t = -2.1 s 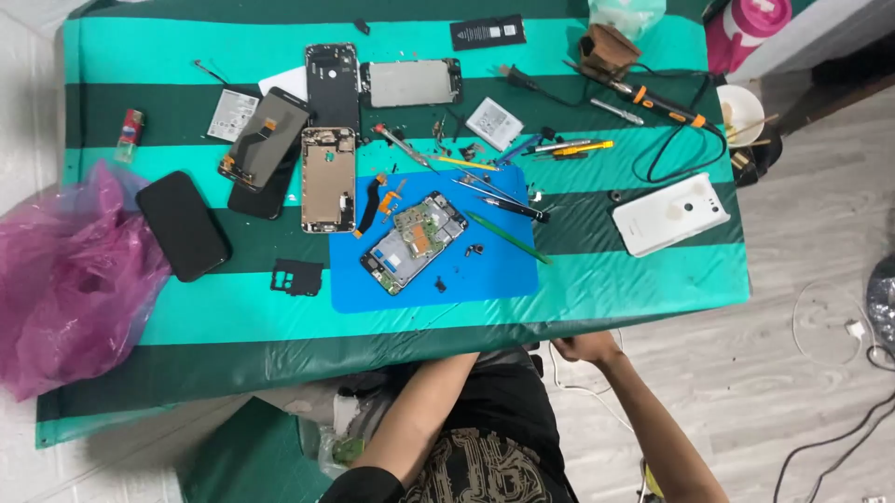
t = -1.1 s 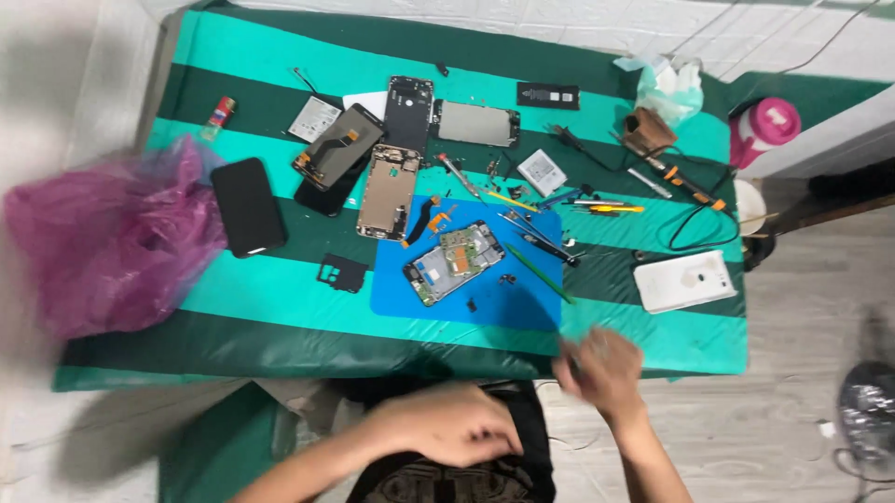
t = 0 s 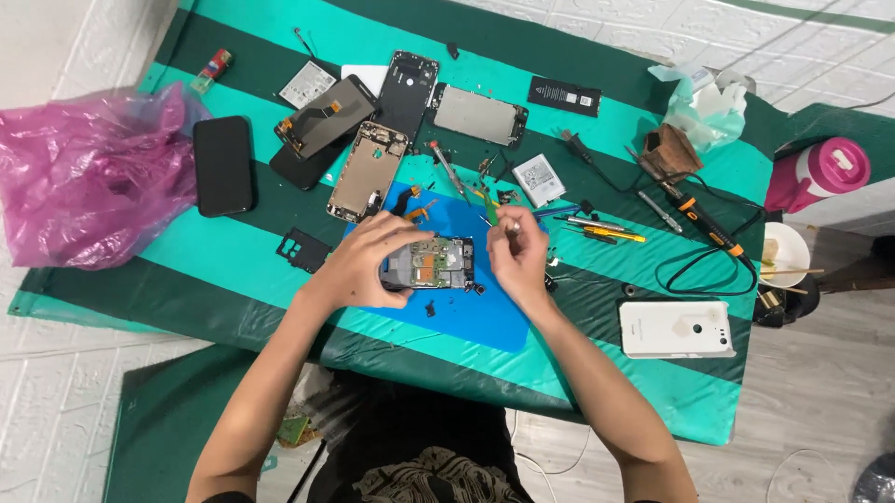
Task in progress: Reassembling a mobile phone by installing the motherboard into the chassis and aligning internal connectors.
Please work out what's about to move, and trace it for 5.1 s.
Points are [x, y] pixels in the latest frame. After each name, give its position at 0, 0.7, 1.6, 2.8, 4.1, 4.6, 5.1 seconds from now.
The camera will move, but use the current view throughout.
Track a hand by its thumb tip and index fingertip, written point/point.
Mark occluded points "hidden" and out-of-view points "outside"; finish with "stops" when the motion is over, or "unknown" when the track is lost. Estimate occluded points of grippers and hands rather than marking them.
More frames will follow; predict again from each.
green phone motherboard: [438, 263] [417, 274] [464, 251] [468, 255] [466, 256] [466, 239] [465, 237]
gray open phone chassis: [427, 263] [411, 277] [456, 252] [461, 254] [461, 257] [464, 241] [462, 240]
green plastic spudger: [494, 214] [493, 207] [527, 226] [512, 224] [530, 215] [536, 203] [538, 204]
left hand: [405, 289]/[433, 238] [407, 302]/[414, 243] [445, 272]/[466, 216] [454, 263]/[467, 215] [459, 261]/[465, 213] [461, 249]/[466, 195] [461, 247]/[472, 201]
right hand: [500, 231]/[492, 216] [494, 227]/[489, 218] [517, 210]/[512, 203] [511, 213]/[506, 198] [494, 219]/[499, 206] [500, 197]/[490, 195] [498, 201]/[496, 196]

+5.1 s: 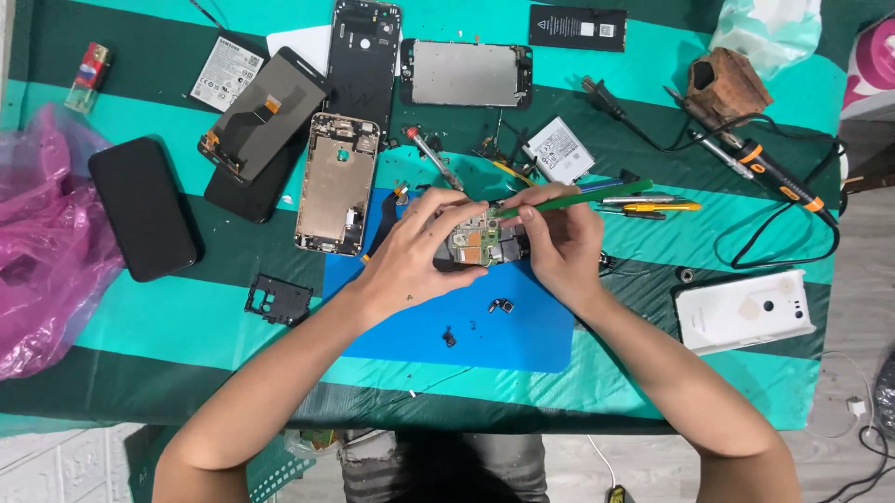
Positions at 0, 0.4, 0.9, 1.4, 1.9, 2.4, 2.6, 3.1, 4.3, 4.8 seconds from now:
green plastic spudger: [576, 200] [573, 199] [660, 171] [632, 174] [610, 176] stops
left hand: [481, 267]/[488, 210] [482, 249]/[486, 202] [480, 253]/[490, 209] [476, 243]/[487, 205] [454, 215]/[463, 189] [483, 261]/[481, 192] [476, 254]/[465, 174] [474, 253]/[457, 175] [482, 259]/[476, 198] [477, 251]/[446, 192]
right hand: [524, 206]/[521, 200] [519, 207]/[517, 201] [641, 161]/[617, 155] [591, 177]/[595, 163] [492, 252]/[496, 235] [495, 248]/[500, 243] [493, 253]/[498, 243] [496, 249]/[500, 240] [494, 268]/[489, 265] [497, 252]/[496, 246]

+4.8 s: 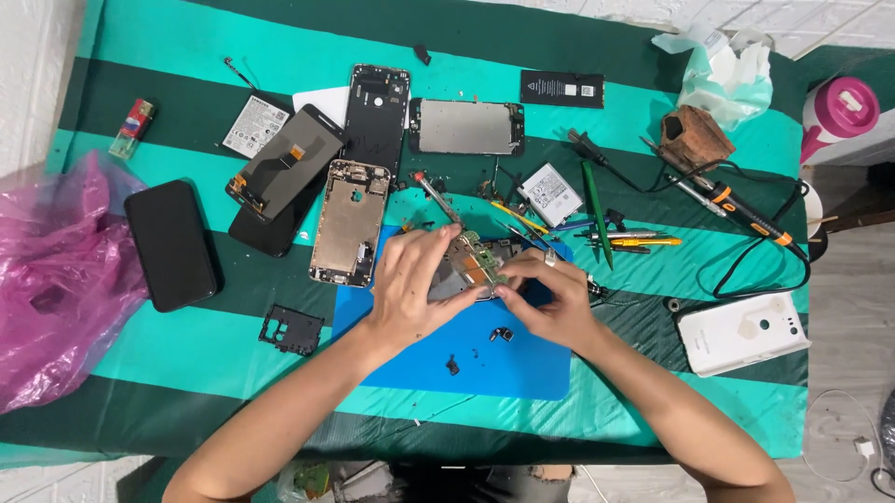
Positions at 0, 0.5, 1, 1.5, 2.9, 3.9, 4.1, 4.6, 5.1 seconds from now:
green phone motherboard: [475, 261] [482, 270] [489, 270] [487, 270] [482, 282] stops
left hand: [479, 280]/[452, 225] [477, 279]/[470, 268] [482, 274]/[485, 271] [475, 281]/[484, 284] [460, 296]/[490, 295] [471, 292]/[486, 298] stops

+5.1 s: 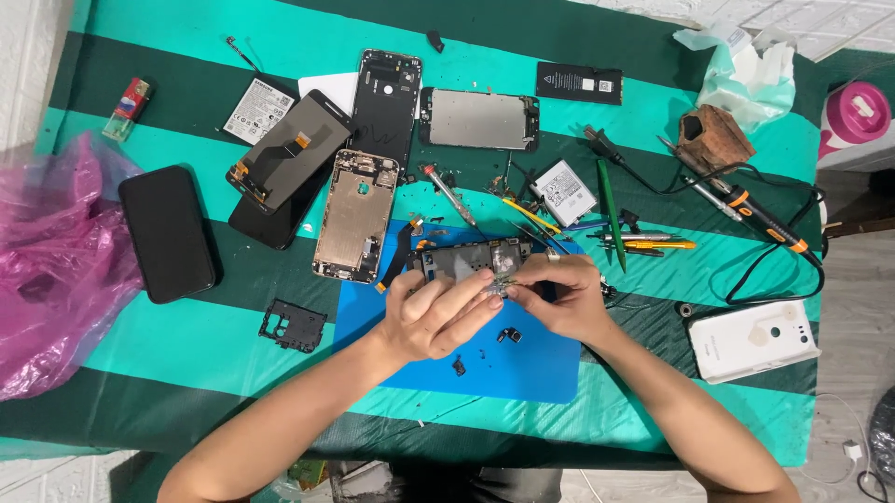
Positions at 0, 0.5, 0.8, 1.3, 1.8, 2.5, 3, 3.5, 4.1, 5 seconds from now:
green phone motherboard: [495, 284] [497, 288] [499, 283] [501, 268] [502, 201] [492, 215] [490, 214] [492, 214] [490, 219] [494, 224]
left hand: [482, 293]/[499, 300] [478, 291]/[505, 307] [480, 289]/[505, 297] [493, 276]/[503, 265] [499, 218]/[504, 174] [466, 205]/[495, 211] [460, 203]/[481, 226] [466, 202]/[485, 228] [456, 207]/[473, 246] [483, 217]/[511, 215]
right hand: [505, 285]/[506, 287] [506, 284]/[509, 290] [506, 283]/[510, 286] [508, 278]/[509, 279] [549, 204]/[543, 184] [519, 221]/[527, 187] [509, 241]/[523, 189] [521, 234]/[525, 187] stops

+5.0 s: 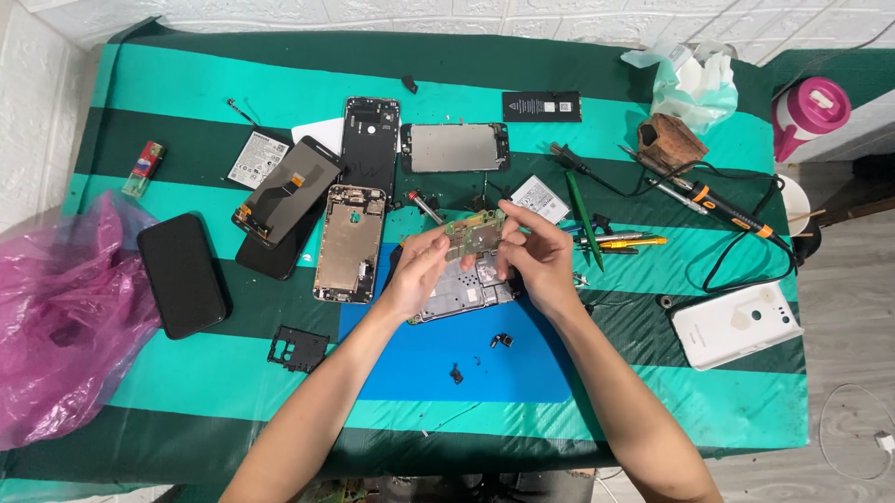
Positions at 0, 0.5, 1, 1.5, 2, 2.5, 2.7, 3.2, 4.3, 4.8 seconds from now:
left hand: [459, 228]/[484, 223] [445, 229]/[467, 236] [444, 229]/[460, 252] [440, 227]/[453, 253] [442, 228]/[464, 250] [443, 227]/[468, 248] [445, 227]/[462, 260] [445, 228]/[457, 265] [441, 233]/[472, 259] [466, 242]/[469, 233]
right hand: [501, 246]/[500, 202] [496, 251]/[497, 202] [493, 255]/[498, 207] [494, 256]/[496, 207] [492, 255]/[497, 207] [492, 258]/[494, 207] [493, 256]/[496, 206] [492, 257]/[495, 207] [491, 257]/[496, 208] [484, 260]/[488, 211]

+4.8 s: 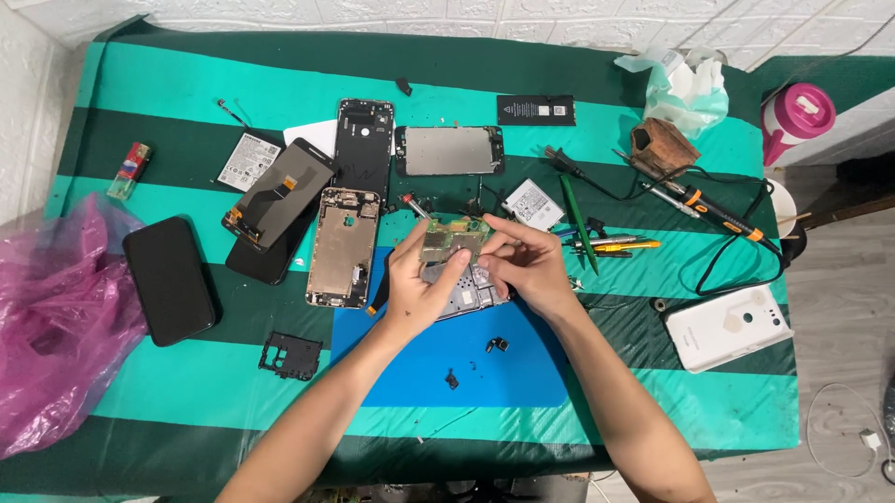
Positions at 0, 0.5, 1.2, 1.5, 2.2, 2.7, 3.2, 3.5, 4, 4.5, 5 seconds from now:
green phone motherboard: [454, 240] [458, 241] [458, 241] [441, 228] [435, 221] [439, 228] [447, 247] [448, 258] stops
black and silver tweezers: hidden hidden hidden [525, 260] [530, 258] [518, 249] [507, 250] [513, 260] [512, 261] stops
left hand: [463, 247]/[465, 237] [469, 246]/[471, 238] [464, 244]/[468, 238] [449, 240]/[449, 220] [446, 240]/[433, 208] [461, 244]/[446, 226] [467, 250]/[465, 234] [481, 256]/[474, 233] [475, 251]/[480, 241] [476, 254]/[481, 245] [475, 255]/[481, 248]
right hand: [480, 264]/[484, 216] [480, 259]/[485, 214] [479, 261]/[484, 213] [560, 213]/[576, 168] [515, 259]/[520, 249] [508, 246]/[512, 240] [489, 250]/[483, 230] [487, 258]/[485, 250] [485, 262]/[485, 248] [488, 260]/[481, 254] [487, 261]/[480, 254]

